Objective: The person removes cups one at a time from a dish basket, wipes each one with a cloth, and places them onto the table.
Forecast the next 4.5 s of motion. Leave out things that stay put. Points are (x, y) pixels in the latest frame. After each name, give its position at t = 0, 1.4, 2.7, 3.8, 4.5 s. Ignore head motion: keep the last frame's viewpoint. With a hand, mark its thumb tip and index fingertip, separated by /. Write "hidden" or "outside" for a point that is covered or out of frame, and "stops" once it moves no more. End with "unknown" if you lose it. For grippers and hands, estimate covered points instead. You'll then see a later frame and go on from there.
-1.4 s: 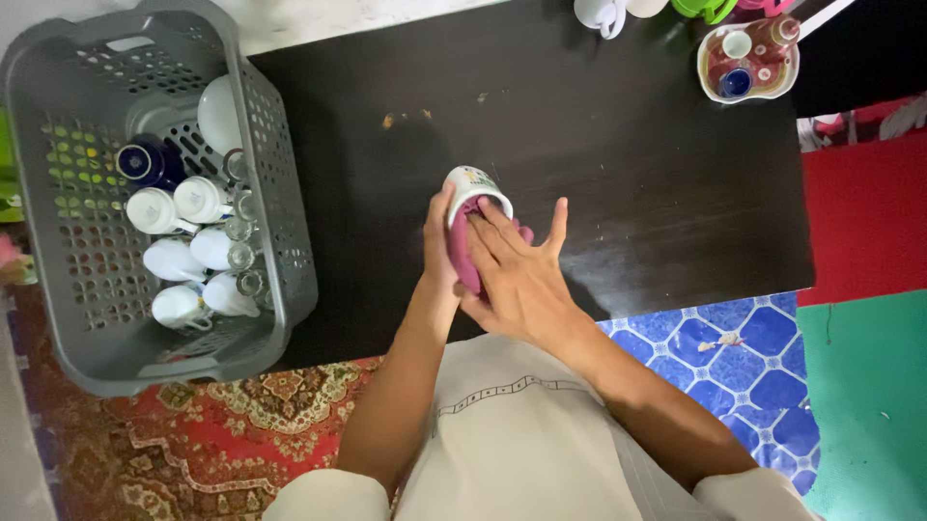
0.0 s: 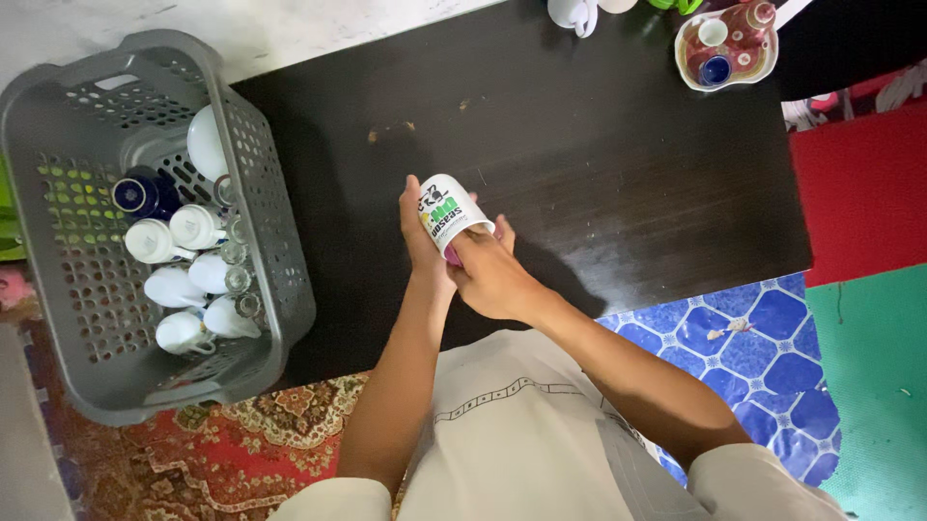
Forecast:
white mug with printed logo: (450, 211) (454, 191) (467, 208) (438, 192) (451, 192)
pink cloth: (455, 253) (536, 197) (514, 220) (517, 212) (491, 217)
left hand: (405, 186)/(453, 194) (373, 164)/(455, 170) (446, 161)/(462, 177) (407, 166)/(399, 152) (430, 180)/(424, 166)
right hand: (454, 269)/(442, 241) (472, 231)/(474, 221) (480, 263)/(464, 236) (533, 212)/(524, 165) (513, 245)/(479, 219)

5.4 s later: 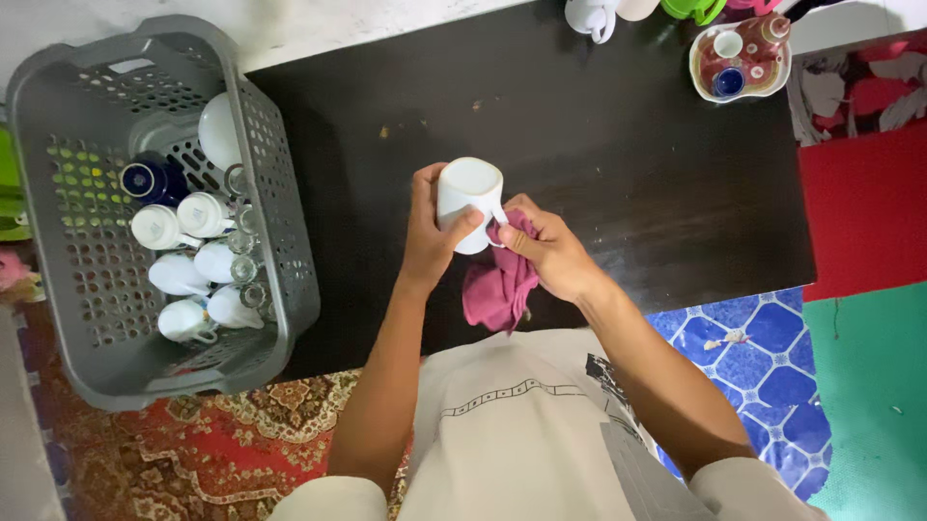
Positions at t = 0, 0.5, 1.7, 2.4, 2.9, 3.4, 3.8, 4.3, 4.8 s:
white mug with printed logo: (471, 203) (474, 206) (457, 194) (461, 196) (479, 211) (482, 229) (489, 241) (478, 219) (492, 222)
pink cloth: (500, 282) (505, 263) (494, 228) (500, 188) (499, 195) (525, 217) (511, 185) (554, 239) (558, 241)
left hand: (480, 212)/(450, 169) (452, 180)/(471, 180) (485, 198)/(424, 168) (468, 191)/(443, 160) (511, 233)/(479, 180) (509, 245)/(486, 194) (522, 255)/(501, 196) (500, 240)/(475, 192) (517, 248)/(489, 197)
right hand: (500, 230)/(495, 233) (496, 244)/(499, 224) (494, 239)/(483, 198) (505, 214)/(485, 173) (513, 212)/(481, 182) (546, 238)/(501, 203) (514, 229)/(474, 196) (585, 220)/(556, 194) (581, 221)/(585, 192)

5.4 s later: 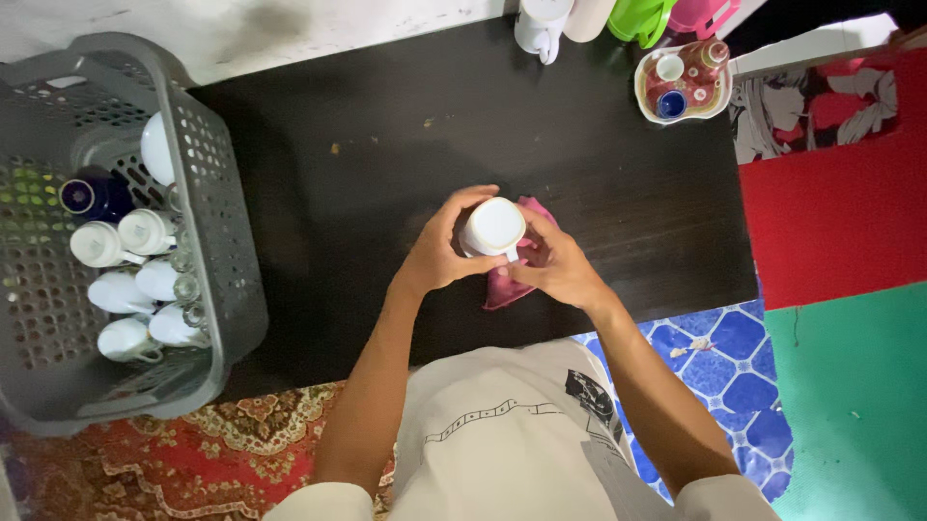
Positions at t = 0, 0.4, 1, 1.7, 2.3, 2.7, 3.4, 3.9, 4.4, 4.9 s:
white mug with printed logo: (494, 229) (525, 164) (490, 61) (476, 8) (478, 3) (499, 32) stops
left hand: (499, 266)/(489, 195) (517, 206)/(495, 151) (487, 101)/(469, 89) (476, 50)/(464, 45) (483, 45)/(466, 42) (482, 60)/(460, 51) (487, 216)/(469, 188) (445, 231)/(422, 200) (367, 252)/(340, 223) (246, 309)/(202, 289)
right hand: (506, 271)/(504, 207) (513, 207)/(536, 156) (489, 116)/(514, 94) (481, 79)/(504, 63) (485, 73)/(504, 64) (488, 81)/(507, 59) (525, 203)/(533, 167) (493, 217)/(493, 178) (412, 240)/(401, 201) (280, 293)/(246, 263)

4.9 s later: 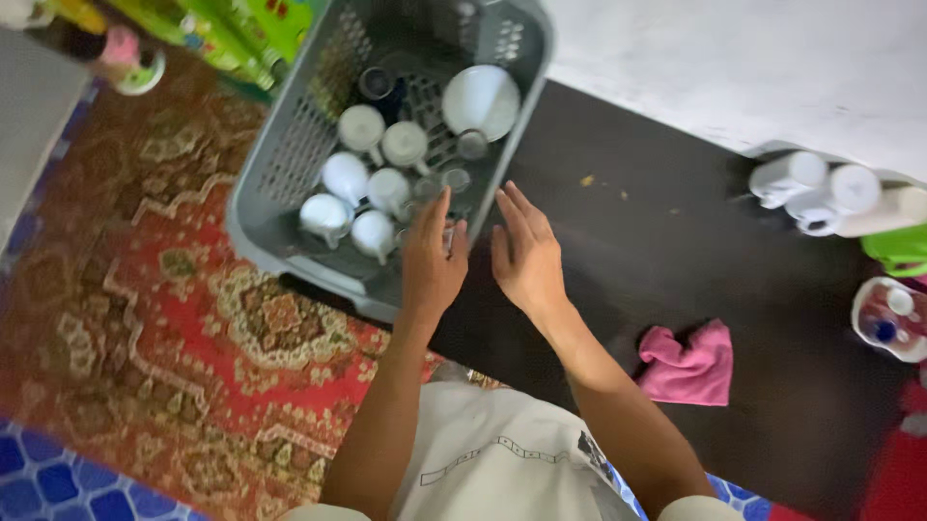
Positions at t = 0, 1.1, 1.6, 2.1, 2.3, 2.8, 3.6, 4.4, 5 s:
pink cloth: (690, 366) (690, 366) (690, 366) (690, 366) (690, 366) (690, 366) (675, 358) (724, 350) (682, 301)
white floral teacup: (406, 145) (406, 145) (397, 160) (390, 149) (382, 135) (462, 199) (666, 304) (680, 308) (654, 316)
left hand: (461, 224)/(446, 186) (392, 181)/(384, 141) (399, 194)/(389, 147) (393, 179)/(375, 139) (398, 163)/(369, 123) (452, 201)/(449, 171) (647, 291)/(633, 265) (667, 296)/(655, 267) (628, 260)/(645, 270)
right hand: (502, 231)/(504, 193) (402, 181)/(401, 136) (409, 191)/(406, 149) (403, 181)/(400, 126) (399, 166)/(376, 107) (455, 248)/(488, 162) (713, 352)/(723, 345) (741, 375)/(741, 375) (660, 351)/(668, 342)

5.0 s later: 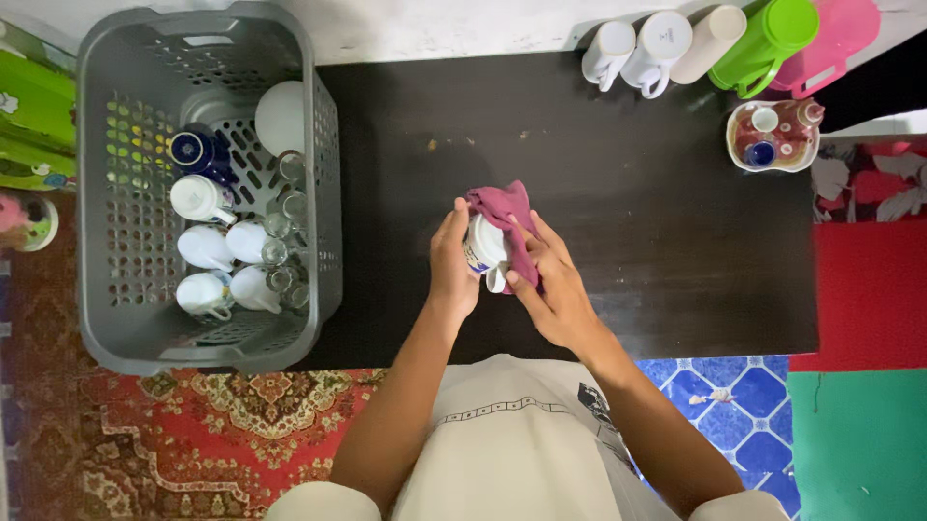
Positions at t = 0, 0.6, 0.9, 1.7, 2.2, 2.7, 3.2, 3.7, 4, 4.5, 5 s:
pink cloth: (507, 220) (505, 224) (519, 227) (517, 253) (527, 236) (523, 265) (498, 258) (482, 233) (487, 250) (512, 246) (519, 236)
white floral teacup: (487, 246) (482, 252) (485, 255) (482, 228) (487, 216) (493, 203) stops
left hand: (456, 203)/(484, 203) (461, 206)/(475, 209) (475, 212)/(491, 211) (445, 194)/(461, 196) (459, 202)/(470, 209) (444, 161)/(457, 165) (435, 169)/(448, 178) (431, 173)/(445, 180) (433, 175)/(450, 180) (441, 180)/(464, 182) (434, 179)/(458, 181)
right hand: (510, 275)/(515, 263) (501, 285)/(498, 246) (485, 276)/(476, 236) (518, 281)/(518, 241) (486, 259)/(478, 222) (523, 271)/(524, 237) (487, 287)/(483, 249) (474, 266)/(467, 226) (482, 281)/(473, 241) (492, 277)/(507, 233) (534, 227)/(545, 176)

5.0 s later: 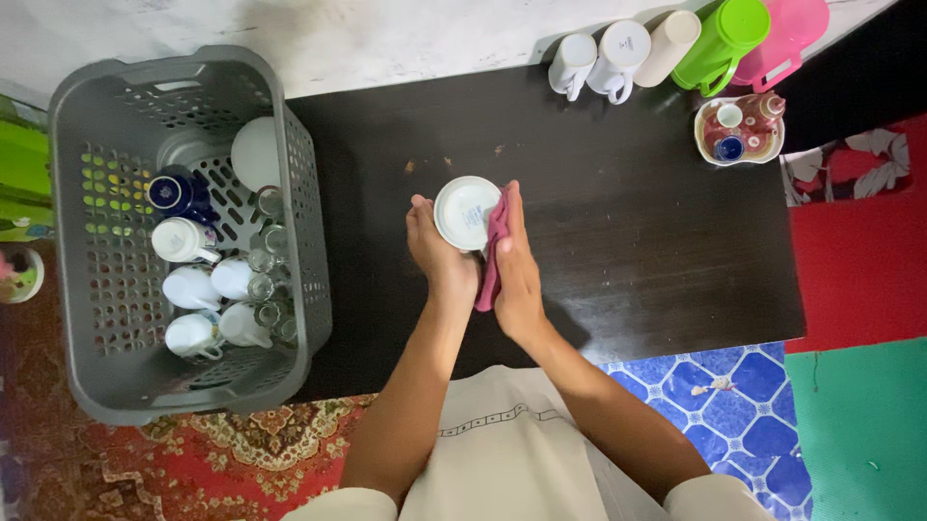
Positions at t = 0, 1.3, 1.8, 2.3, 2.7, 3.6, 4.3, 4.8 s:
pink cloth: (494, 249) (486, 219) (471, 220) (499, 270) (506, 251) (478, 255) (515, 275) (494, 241)
white floral teacup: (468, 213) (472, 241) (461, 243) (477, 233) (476, 223) (470, 221) (491, 246) (480, 225)
left hand: (411, 200)/(436, 199) (430, 211)/(443, 214) (428, 208)/(440, 210) (406, 199)/(458, 205) (476, 226)/(458, 198) (446, 215)/(476, 199) (462, 228)/(476, 219) (453, 225)/(492, 220)
right hand: (507, 239)/(516, 189) (493, 242)/(480, 234) (474, 250)/(458, 239) (528, 218)/(509, 203) (515, 219)/(511, 192) (489, 251)/(480, 217) (538, 210)/(496, 206) (502, 243)/(496, 214)

